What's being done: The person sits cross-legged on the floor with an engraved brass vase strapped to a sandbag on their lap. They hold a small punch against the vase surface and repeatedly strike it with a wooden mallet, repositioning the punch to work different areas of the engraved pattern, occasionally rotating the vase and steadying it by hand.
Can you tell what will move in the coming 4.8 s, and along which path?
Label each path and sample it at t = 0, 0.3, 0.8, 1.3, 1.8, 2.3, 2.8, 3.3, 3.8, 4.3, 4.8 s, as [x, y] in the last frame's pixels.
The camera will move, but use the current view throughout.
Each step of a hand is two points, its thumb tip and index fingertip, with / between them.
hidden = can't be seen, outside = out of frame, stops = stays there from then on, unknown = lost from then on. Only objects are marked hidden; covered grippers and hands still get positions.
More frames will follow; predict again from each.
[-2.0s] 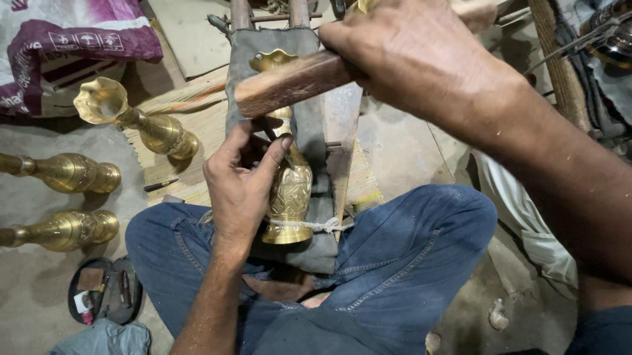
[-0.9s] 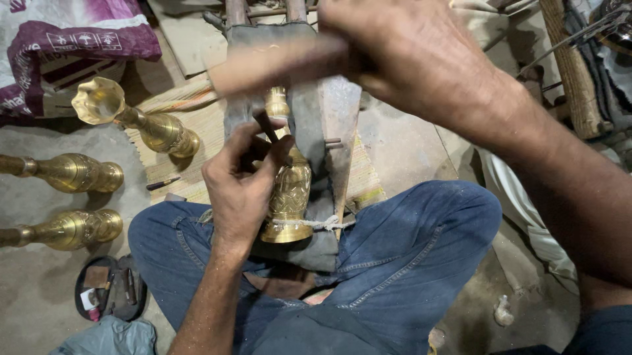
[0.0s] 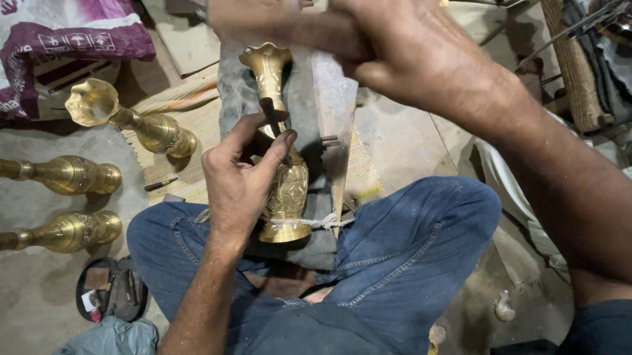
wooden bar mallet: [341, 32] [350, 66] [357, 66] [364, 45] [383, 42] [386, 264] [344, 305] [335, 331] [335, 331] [350, 316] [329, 222]
small metal punch: [274, 122] [275, 121] [289, 124] [295, 122] [300, 122] [163, 197] [199, 172] [183, 187] [195, 177] [219, 152] [209, 168]
engraved brass vase: [284, 161] [284, 161] [284, 161] [284, 161] [284, 161] [284, 161] [284, 161] [278, 151] stops
left hand: [289, 140]/[276, 122] [292, 138]/[279, 122] [301, 138]/[288, 120] [306, 143]/[295, 119] [309, 143]/[299, 117] [171, 188]/[161, 173] [209, 172]/[200, 144] [195, 190]/[187, 165] [207, 183]/[201, 158] [232, 166]/[224, 131] [221, 172]/[203, 137]
right hand: [356, 63]/[343, 30] [359, 69]/[359, 48] [360, 69]/[358, 50] [364, 76]/[368, 48] [382, 92]/[378, 54] [374, 277]/[381, 234] [329, 316]/[343, 267] [286, 245]/[254, 233] [284, 260]/[263, 236] [343, 322]/[356, 302] [339, 252]/[337, 201]

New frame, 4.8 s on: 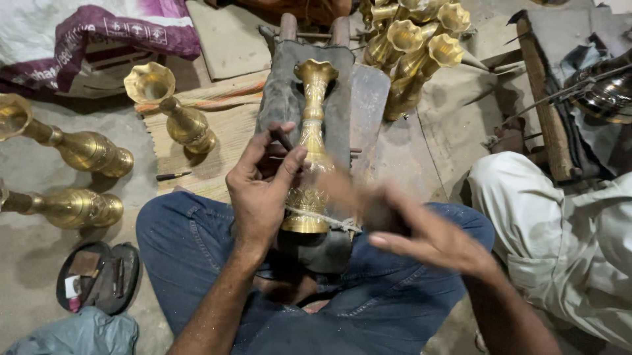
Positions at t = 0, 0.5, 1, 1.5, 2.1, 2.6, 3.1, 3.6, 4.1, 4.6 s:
wooden bar mallet: [375, 212] [379, 81] [379, 85] [385, 81] [409, 96] [411, 91] [408, 103] [445, 109] [449, 118] [430, 118]
small metal punch: [289, 147] [304, 145] [304, 149] [306, 147] [312, 150] [314, 151] [318, 151] [322, 159] [326, 159] [330, 159]
left hand: [301, 151]/[289, 121] [308, 159]/[303, 125] [313, 162]/[304, 135] [315, 162]/[307, 137] [317, 162]/[308, 132] [324, 164]/[315, 141] [330, 161]/[320, 139] [332, 165]/[316, 140] [339, 166]/[323, 160] [343, 166]/[330, 152]
right hand: [379, 241]/[373, 200] [378, 103]/[377, 58] [373, 88]/[378, 60] [379, 95]/[383, 73] [386, 93]/[399, 79] [398, 104]/[404, 80] [407, 95]/[410, 84] [416, 106]/[422, 89] [412, 114]/[421, 99] [423, 126]/[431, 111]

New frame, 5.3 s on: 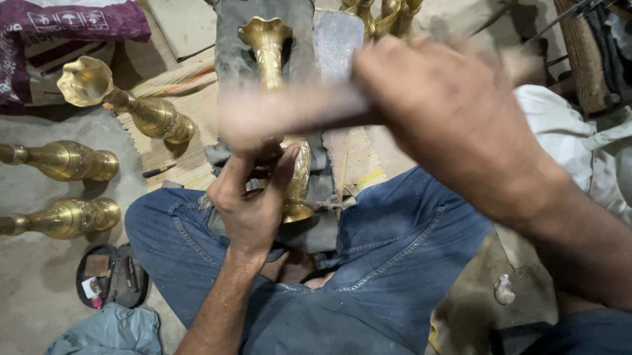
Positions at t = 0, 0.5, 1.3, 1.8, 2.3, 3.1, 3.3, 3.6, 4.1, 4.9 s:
wooden bar mallet: [373, 99] [397, 101] [397, 113] [414, 117] [410, 136] [401, 145] [382, 141] [386, 126] [393, 115] [420, 108]
small metal punch: [275, 150] hidden hidden hidden hidden [217, 117] [281, 113] [298, 111] [308, 124] [306, 124]
left hand: [292, 157]/[275, 142] [295, 156]/[278, 140] [307, 159]/[290, 140] [309, 165]/[288, 141] [309, 167]/[298, 151] [236, 123]/[228, 106] [286, 138]/[283, 108] [301, 141]/[300, 109] [308, 145]/[309, 112] [302, 154]/[307, 117]
right hand: [370, 80]/[368, 66] [394, 94]/[389, 78] [404, 100]/[399, 84] [411, 107]/[413, 92] [418, 119]/[420, 106] [382, 150]/[402, 140] [366, 153]/[385, 144] [381, 146]/[391, 116] [393, 120]/[411, 94] [386, 125]/[404, 113]

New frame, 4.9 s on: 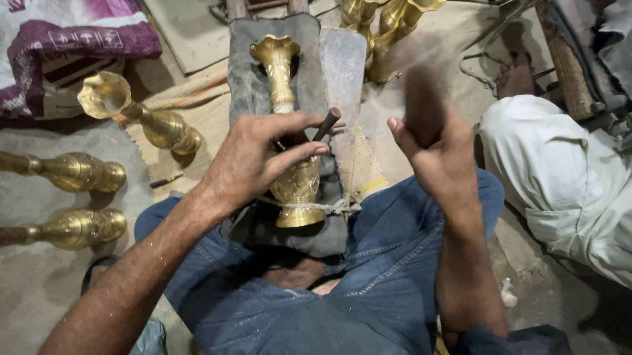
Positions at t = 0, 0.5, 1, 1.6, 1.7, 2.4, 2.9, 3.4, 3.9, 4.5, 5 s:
wooden bar mallet: [427, 113] [424, 98] [389, 129] [427, 110] [387, 133] [385, 138] [401, 139] [418, 132] [392, 149] [372, 153] [375, 274]
small metal punch: [324, 129] [321, 131] [316, 136] [314, 137] [310, 138] [307, 148] [307, 146] [302, 156] [297, 160] [267, 151] [189, 194]
left hand: [321, 156]/[324, 123] [317, 156]/[319, 124] [314, 158]/[318, 127] [308, 160]/[311, 129] [307, 160]/[312, 128] [303, 168]/[312, 138] [297, 167]/[308, 138] [292, 175]/[304, 148] [287, 180]/[300, 155] [274, 164]/[278, 135] [206, 194]/[196, 177]
right hand: [395, 130]/[411, 119] [393, 136]/[401, 118] [388, 140]/[402, 124] [393, 137]/[402, 124] [392, 139]/[401, 122] [402, 146]/[400, 123] [386, 140]/[396, 130] [384, 146]/[399, 130] [385, 163]/[389, 143] [384, 159]/[387, 133] [374, 295]/[365, 265]

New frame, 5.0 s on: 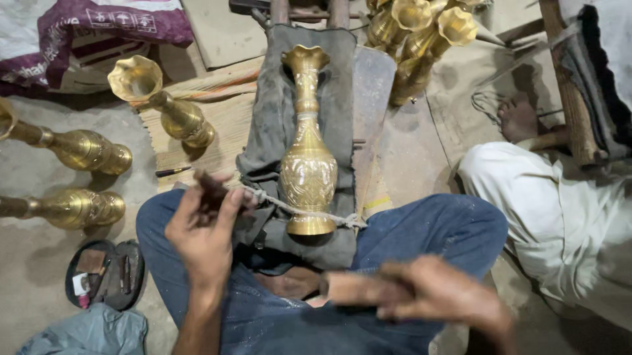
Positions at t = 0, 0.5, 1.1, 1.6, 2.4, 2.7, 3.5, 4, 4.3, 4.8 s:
wooden bar mallet: [390, 292] [345, 301] stops
small metal punch: [219, 189] [284, 240] [302, 261] [298, 265] [291, 264] [297, 261] [295, 258] [304, 260] [282, 253] [307, 262]
left hand: [237, 191]/[228, 173] [286, 247]/[276, 220] [294, 242]/[306, 223] [289, 236]/[307, 219] [281, 238]/[295, 214] [284, 234]/[306, 216] [282, 236]/[294, 218] [290, 237]/[297, 220] [284, 228]/[282, 212] [294, 239]/[305, 224]
right hand: [385, 313]/[378, 282] [315, 171]/[333, 132] [315, 173]/[312, 144] [329, 165]/[319, 147] [335, 162]/[326, 144] [336, 161]/[327, 143] [334, 164]/[325, 145] stops

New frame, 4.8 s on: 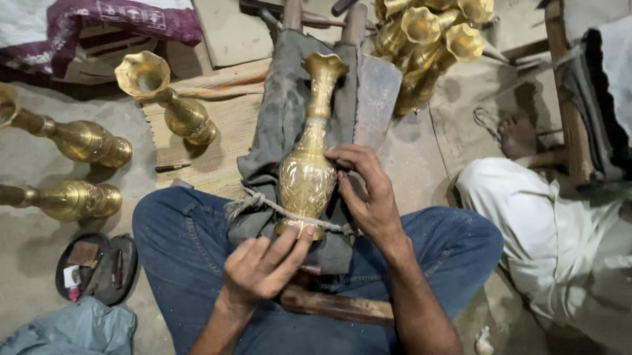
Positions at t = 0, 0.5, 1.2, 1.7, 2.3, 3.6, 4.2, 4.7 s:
small metal punch: [304, 269] [287, 261] [308, 270] [305, 270] [264, 236] outside hidden hidden
engraved brass vase: [311, 154] [312, 154] [310, 153] [312, 153] [314, 156] [31, 277] outside hidden
left hand: [292, 246]/[305, 231] [274, 237]/[287, 222] [292, 247]/[308, 233] [288, 247]/[300, 228] [274, 218]/[271, 201] [20, 294]/outside outside outside
right hand: [339, 176]/[332, 155] [339, 176]/[332, 154] [337, 176]/[330, 153] [340, 177]/[333, 154] [310, 249]/[332, 222] [284, 309]/[288, 276] [293, 282]/[295, 255] [295, 276]/[295, 248]

